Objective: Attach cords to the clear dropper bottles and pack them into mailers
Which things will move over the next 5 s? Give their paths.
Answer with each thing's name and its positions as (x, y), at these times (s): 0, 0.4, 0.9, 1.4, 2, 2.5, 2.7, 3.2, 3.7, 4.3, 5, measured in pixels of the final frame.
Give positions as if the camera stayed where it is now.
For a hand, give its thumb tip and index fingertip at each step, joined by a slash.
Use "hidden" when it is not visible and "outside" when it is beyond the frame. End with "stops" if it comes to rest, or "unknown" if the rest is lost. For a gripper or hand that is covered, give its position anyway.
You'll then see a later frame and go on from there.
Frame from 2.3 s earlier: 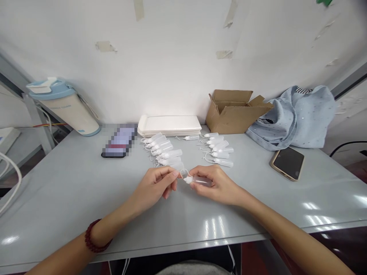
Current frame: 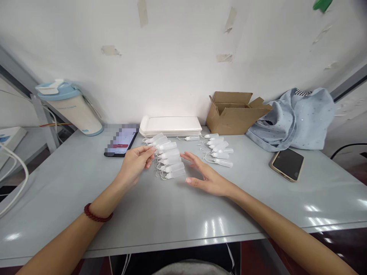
clear dropper bottle with cord: (220, 145) (220, 145) (218, 146) (219, 147) (202, 152) (194, 164) (195, 162) (194, 165) (194, 166) (193, 167) (189, 171)
left hand: (158, 149)/(155, 155) (157, 149)/(155, 151) (155, 151)/(152, 150) (157, 153)/(155, 151) (170, 161)/(170, 156) (175, 170)/(177, 171) (176, 172)/(178, 175) (178, 170)/(177, 176) (178, 170)/(178, 177) stops
right hand: (185, 181)/(183, 151) (197, 160)/(193, 148) (226, 148)/(212, 143) (226, 148)/(217, 145) (208, 153)/(201, 149) (201, 159)/(195, 164) (202, 157)/(196, 164) (200, 159)/(196, 168) (200, 159)/(196, 169) (199, 160)/(196, 171) (195, 166)/(190, 175)

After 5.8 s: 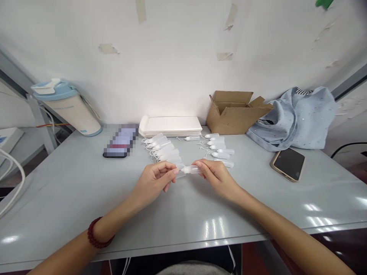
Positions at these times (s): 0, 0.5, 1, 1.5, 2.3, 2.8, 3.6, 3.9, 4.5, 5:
clear dropper bottle with cord: (191, 170) (191, 175) (175, 151) (165, 143) stops
clear dropper bottle with cord: (227, 163) (227, 163) (227, 163) (225, 162) (223, 161) (214, 169) (203, 189) (201, 190) (202, 190) (199, 186)
left hand: (179, 169)/(177, 177) (180, 176)/(178, 182) (160, 154)/(159, 157) (156, 146)/(154, 147) (157, 153)/(157, 148) (170, 168)/(175, 162) (184, 178)/(185, 186) (185, 178)/(183, 190) stops
right hand: (198, 161)/(199, 176) (195, 167)/(191, 179) (194, 166)/(192, 162) (213, 155)/(214, 158) (220, 163)/(222, 163) (210, 167)/(211, 170) (198, 187)/(200, 190) (196, 188)/(197, 192) stops

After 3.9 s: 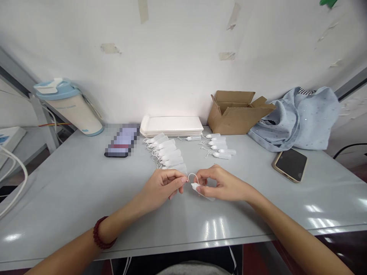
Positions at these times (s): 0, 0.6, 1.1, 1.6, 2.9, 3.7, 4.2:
clear dropper bottle with cord: (202, 190) (203, 190) (200, 186) (200, 187) (193, 174) (153, 133) (162, 139)
left hand: (187, 178)/(185, 191) (186, 179)/(184, 191) (187, 180)/(184, 190) (188, 184)/(187, 193) (179, 172)/(178, 182) (144, 140)/(145, 143) (152, 143)/(151, 150)
right hand: (197, 188)/(199, 192) (199, 189)/(200, 192) (196, 187)/(200, 191) (195, 189)/(197, 193) (193, 175)/(190, 178) (212, 149)/(210, 148) (224, 154)/(223, 153)

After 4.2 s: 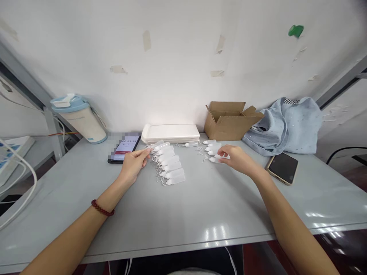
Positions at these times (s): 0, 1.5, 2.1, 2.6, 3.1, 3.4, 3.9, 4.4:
clear dropper bottle with cord: (217, 160) (199, 177) (197, 180) (197, 180) (197, 182) (196, 184) (195, 179) (193, 183)
left hand: (152, 149)/(151, 156) (179, 177)/(180, 182) (181, 177)/(183, 183) (181, 177)/(182, 183) (181, 179)/(182, 186) (182, 181)/(183, 188) (182, 179)/(181, 188) (181, 183)/(179, 194)
right hand: (219, 159)/(219, 158) (197, 182)/(195, 177) (196, 184)/(194, 180) (196, 185)/(193, 181) (196, 186)/(191, 183) (194, 187)/(190, 184) (193, 184)/(188, 179) (190, 185)/(186, 182)

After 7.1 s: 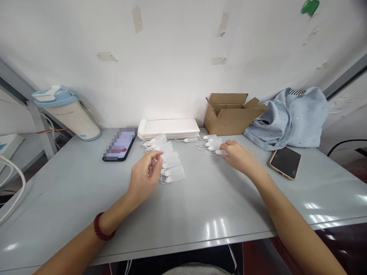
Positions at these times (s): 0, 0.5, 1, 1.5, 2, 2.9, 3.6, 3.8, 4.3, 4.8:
clear dropper bottle with cord: (223, 152) (209, 161) (202, 170) (201, 172) (199, 176) (199, 180) (196, 181) (196, 182) (197, 179) (196, 182)
left hand: (160, 160)/(162, 155) (168, 168)/(172, 163) (176, 177)/(181, 179) (180, 177)/(182, 182) (183, 176)/(184, 184) (184, 181)/(183, 189) (185, 182)/(183, 189) (185, 182)/(183, 190) (179, 172)/(182, 184) (183, 182)/(181, 191)
right hand: (224, 156)/(221, 154) (209, 163)/(203, 163) (201, 169)/(194, 173) (199, 169)/(194, 175) (197, 173)/(191, 177) (196, 180)/(191, 183) (192, 182)/(187, 184) (193, 182)/(186, 184) (193, 178)/(188, 182) (191, 182)/(185, 185)

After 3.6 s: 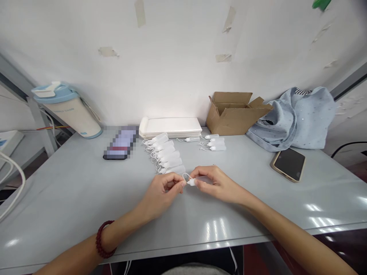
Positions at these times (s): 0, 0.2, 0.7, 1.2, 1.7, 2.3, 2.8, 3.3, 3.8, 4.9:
clear dropper bottle with cord: (198, 182) (199, 183) (199, 180) (198, 183) (180, 162) (177, 169) (178, 169) (178, 169) (178, 169) hidden
clear dropper bottle with cord: (217, 148) (217, 148) (217, 148) (217, 148) (218, 148) (218, 149) (219, 149) (217, 154) (206, 159) (195, 169)
left hand: (187, 183)/(185, 190) (186, 183)/(185, 191) (181, 173)/(184, 185) (185, 182)/(182, 191) (167, 162)/(163, 172) (165, 168)/(159, 176) (165, 162)/(157, 173) (172, 169)/(167, 179) (176, 170)/(176, 171) (179, 170)/(182, 180)
right hand: (195, 182)/(189, 185) (195, 183)/(188, 185) (195, 179)/(190, 182) (194, 183)/(187, 185) (208, 157)/(206, 148) (223, 152)/(217, 146) (223, 152)/(217, 148) (219, 157)/(214, 155) (211, 155)/(205, 160) (201, 165)/(194, 168)

